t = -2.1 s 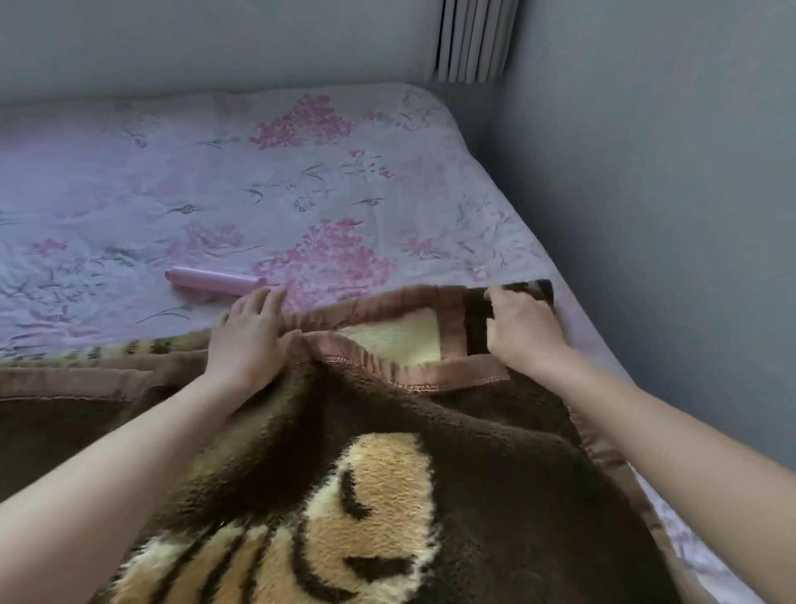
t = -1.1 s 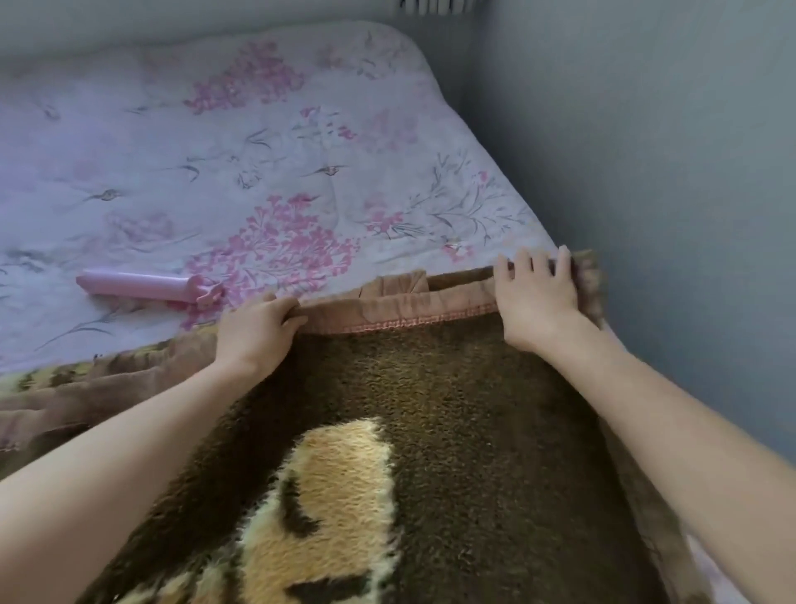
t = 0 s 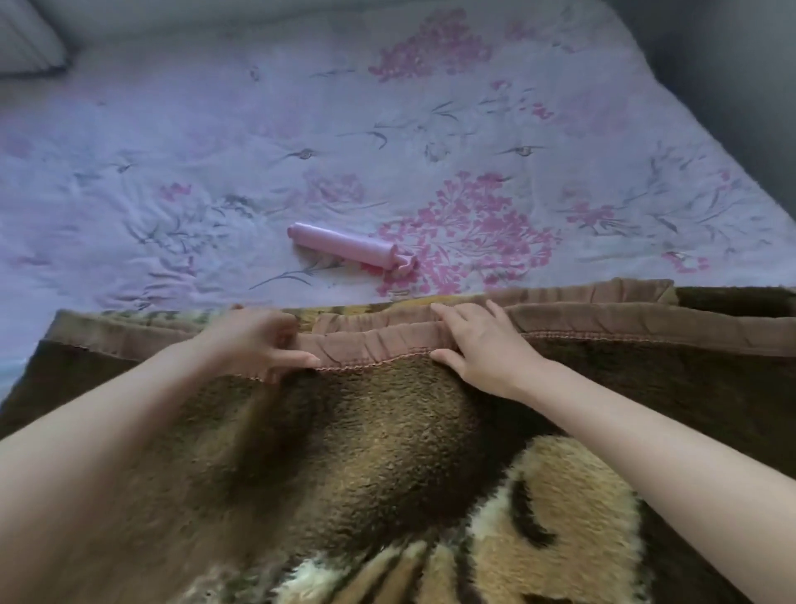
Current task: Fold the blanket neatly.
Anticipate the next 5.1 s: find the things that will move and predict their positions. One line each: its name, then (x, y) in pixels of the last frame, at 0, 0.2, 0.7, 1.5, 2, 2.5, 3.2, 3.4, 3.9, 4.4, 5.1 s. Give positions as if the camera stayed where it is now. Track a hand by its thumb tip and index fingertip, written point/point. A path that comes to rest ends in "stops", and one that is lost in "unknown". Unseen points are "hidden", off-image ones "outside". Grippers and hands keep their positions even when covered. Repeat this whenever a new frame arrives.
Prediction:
brown tiger-pattern blanket: (423, 473) (437, 472) (428, 473) (362, 455) (361, 478) (384, 472) (384, 472) (384, 472) (384, 472) (405, 457) (416, 453)
left hand: (319, 362)/(284, 345) (254, 386)/(262, 354) (146, 368)/(148, 322) (40, 364)/(47, 364) (11, 400)/(20, 377) (26, 406)/(7, 370) (113, 469)/(110, 425) (205, 538)/(204, 474) outside outside outside
right hand: (430, 349)/(431, 302) (436, 330)/(447, 324) (302, 380)/(314, 295) (227, 375)/(228, 320) (115, 406)/(166, 345) (192, 371)/(222, 342) (378, 524)/(412, 479) outside/(460, 524) outside outside outside

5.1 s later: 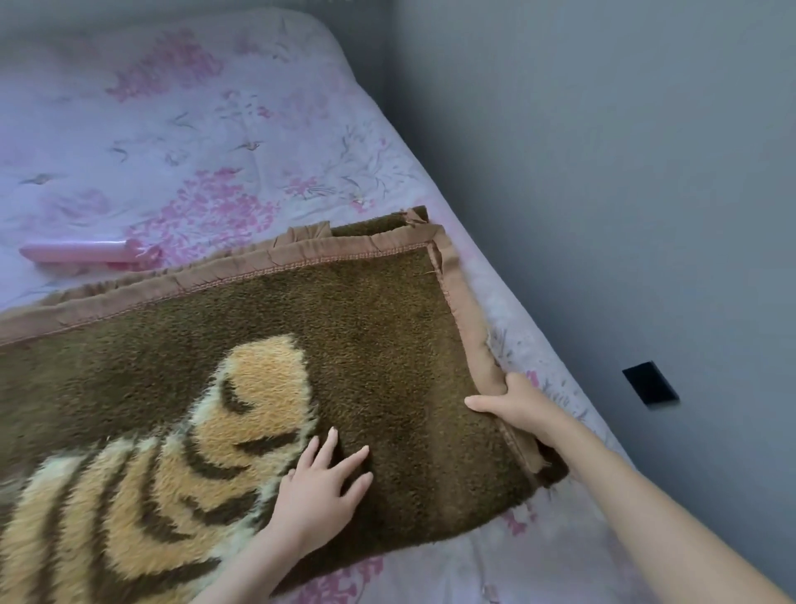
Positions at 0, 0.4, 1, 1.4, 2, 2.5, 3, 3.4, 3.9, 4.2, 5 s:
brown tiger-pattern blanket: (249, 417) (198, 419) (141, 441) (147, 439) (154, 425) (152, 421) (104, 434) (133, 447) (84, 467) (89, 448) (43, 466)
left hand: (373, 470)/(372, 443) (266, 312)/(313, 342) (101, 376)/(112, 333) outside outside outside outside outside outside outside outside
right hand: (464, 398)/(493, 375) (307, 408)/(304, 370) outside/(71, 426) outside outside outside outside outside outside outside/(50, 357) outside/(34, 368)

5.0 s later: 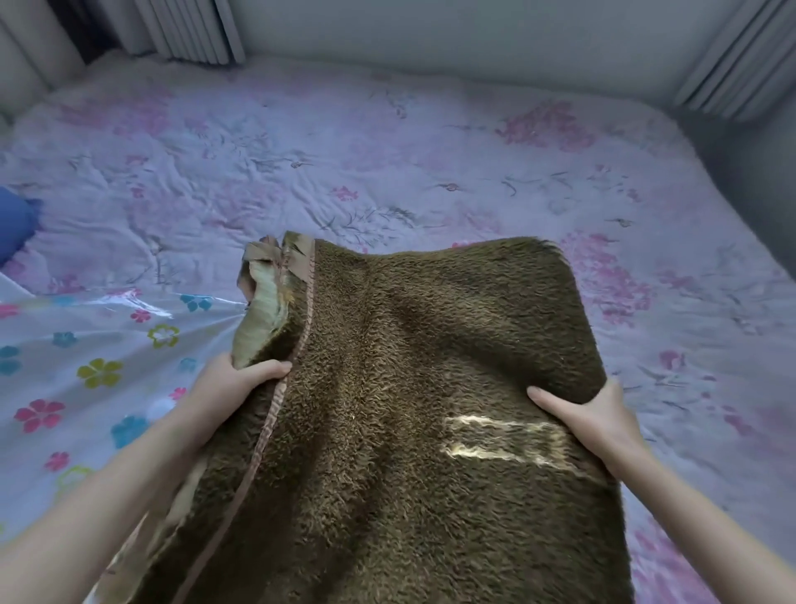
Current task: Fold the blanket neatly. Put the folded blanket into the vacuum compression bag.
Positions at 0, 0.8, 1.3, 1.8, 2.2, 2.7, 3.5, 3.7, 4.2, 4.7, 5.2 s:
brown tiger-pattern blanket: (404, 417) (728, 532) (681, 535) (682, 511) stops
clear floral vacuum bag: (75, 392) (75, 392) (75, 392) (75, 392) (75, 392) (75, 392) (64, 560) (58, 576) (105, 586) (326, 585) (339, 533)
left hand: (298, 369)/(287, 365) (710, 477)/(655, 456) (619, 503)/(563, 481) (705, 531)/(644, 473) (714, 527)/(661, 466) (410, 581)/(365, 540) outside outside outside outside/(572, 534) (521, 504)/(520, 440)
right hand: (530, 390)/(585, 383) outside outside outside outside (571, 533)/(571, 465) (342, 598)/(354, 594) (340, 588)/(345, 592) (444, 570)/(456, 575) (633, 564)/(625, 546) (680, 441)/(666, 418)

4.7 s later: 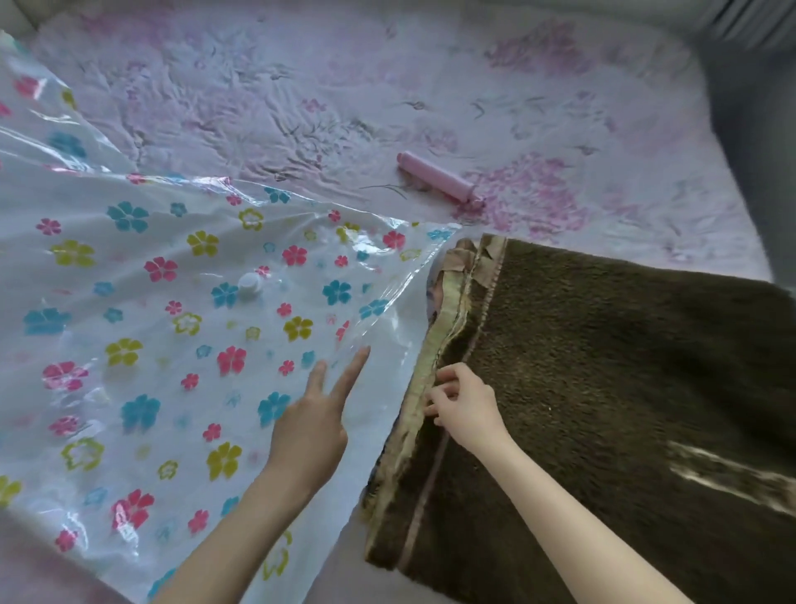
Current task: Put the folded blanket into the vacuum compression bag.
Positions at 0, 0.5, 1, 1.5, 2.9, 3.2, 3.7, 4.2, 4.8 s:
brown tiger-pattern blanket: (609, 423) (609, 423) (572, 381) (567, 372) (530, 366) (520, 366) (523, 379) (516, 387) (510, 424)
clear floral vacuum bag: (168, 342) (193, 348) (220, 325) (240, 321) (201, 326) (210, 314) (209, 316) (183, 336) (155, 336)
left hand: (320, 405)/(358, 335) (361, 341)/(380, 299) (337, 339)/(352, 300) (351, 358)/(370, 313) (347, 364)/(361, 296) (349, 320)/(346, 243) (358, 386)/(398, 342) (309, 567)/(311, 468) (216, 546)/(217, 527)
right hand: (434, 389)/(433, 376) (515, 311)/(516, 296) (481, 269)/(494, 245) (491, 263)/(494, 265) (392, 276)/(396, 236) (384, 289)/(384, 257) (415, 239)/(427, 250) (383, 407)/(358, 369) (388, 549)/(335, 507)

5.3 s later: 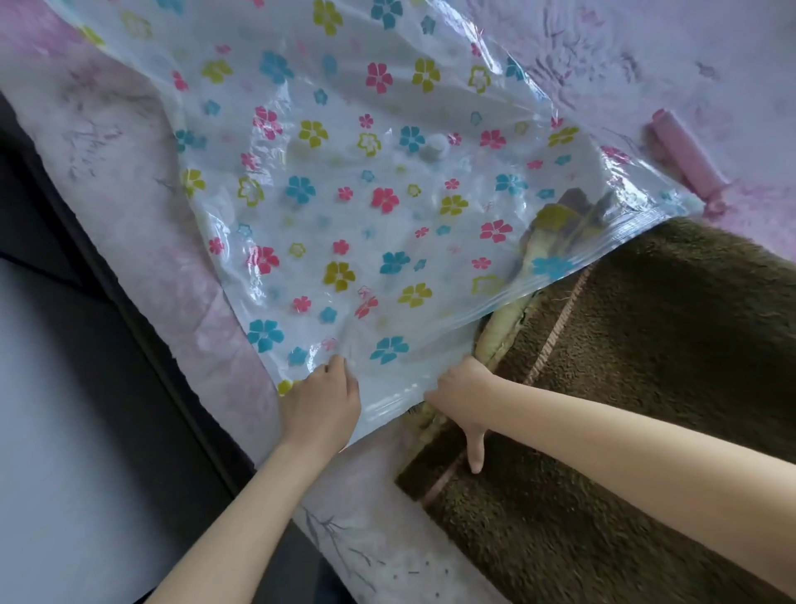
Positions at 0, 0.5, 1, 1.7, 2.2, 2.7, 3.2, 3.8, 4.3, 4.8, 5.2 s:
brown tiger-pattern blanket: (647, 430) (672, 431) (651, 425) (627, 437) (599, 420) (604, 431) (603, 421) (603, 421) (627, 369) (661, 341) (659, 351)
clear floral vacuum bag: (367, 181) (359, 181) (357, 188) (334, 167) (316, 172) (330, 173) (330, 157) (425, 152) (496, 141) (541, 129) (473, 129)
left hand: (340, 363)/(338, 379) (350, 375)/(344, 384) (344, 371)/(339, 381) (347, 383)/(342, 401) (367, 467)/(345, 455) (365, 441)/(374, 427) (424, 391)/(424, 354) (536, 320)/(527, 283) (595, 244)/(582, 245) (647, 254)/(626, 259) (579, 364)/(611, 308)
right hand: (474, 474)/(433, 392) (480, 466)/(460, 422) (459, 458)/(427, 420) (418, 403)/(403, 360) (396, 320)/(391, 316) (366, 428)/(350, 375) (443, 439)/(433, 402) (640, 303)/(665, 258) (618, 272)/(634, 270) (646, 246)/(652, 253) (664, 244)/(670, 267)

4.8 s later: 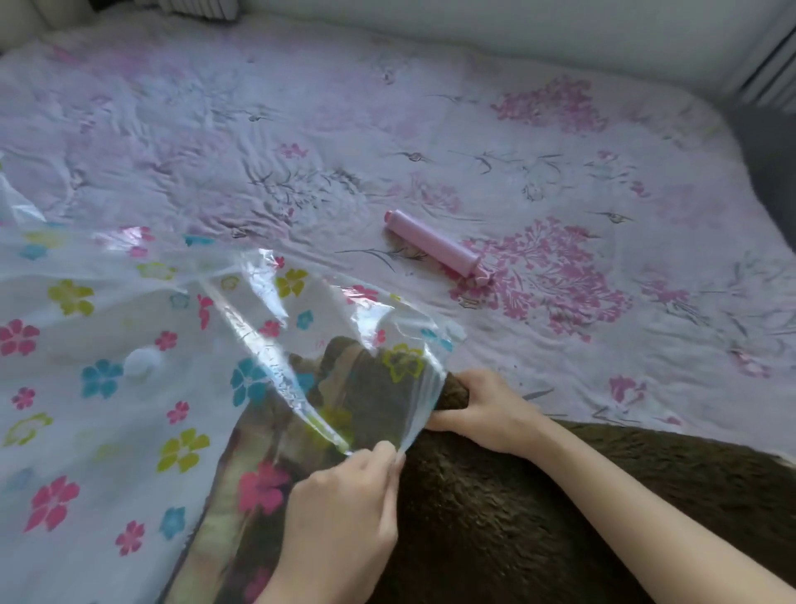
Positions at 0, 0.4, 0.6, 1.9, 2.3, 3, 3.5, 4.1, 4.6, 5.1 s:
brown tiger-pattern blanket: (498, 523) (500, 552) outside outside outside outside (456, 505) (462, 548) outside outside
clear floral vacuum bag: (149, 405) (70, 430) (10, 456) outside outside outside (210, 398) (152, 456) outside outside
left hand: (400, 464)/(379, 488) outside/(408, 546) outside/(324, 589) outside outside (366, 560)/(356, 518) (420, 400)/(409, 397) (500, 417)/(476, 450) outside outside
right hand: (411, 419)/(426, 416) (436, 389)/(459, 408) (415, 455)/(429, 400) outside outside (470, 531)/(462, 441) (457, 442)/(474, 407) (452, 410)/(477, 423) (415, 562)/(437, 473) outside

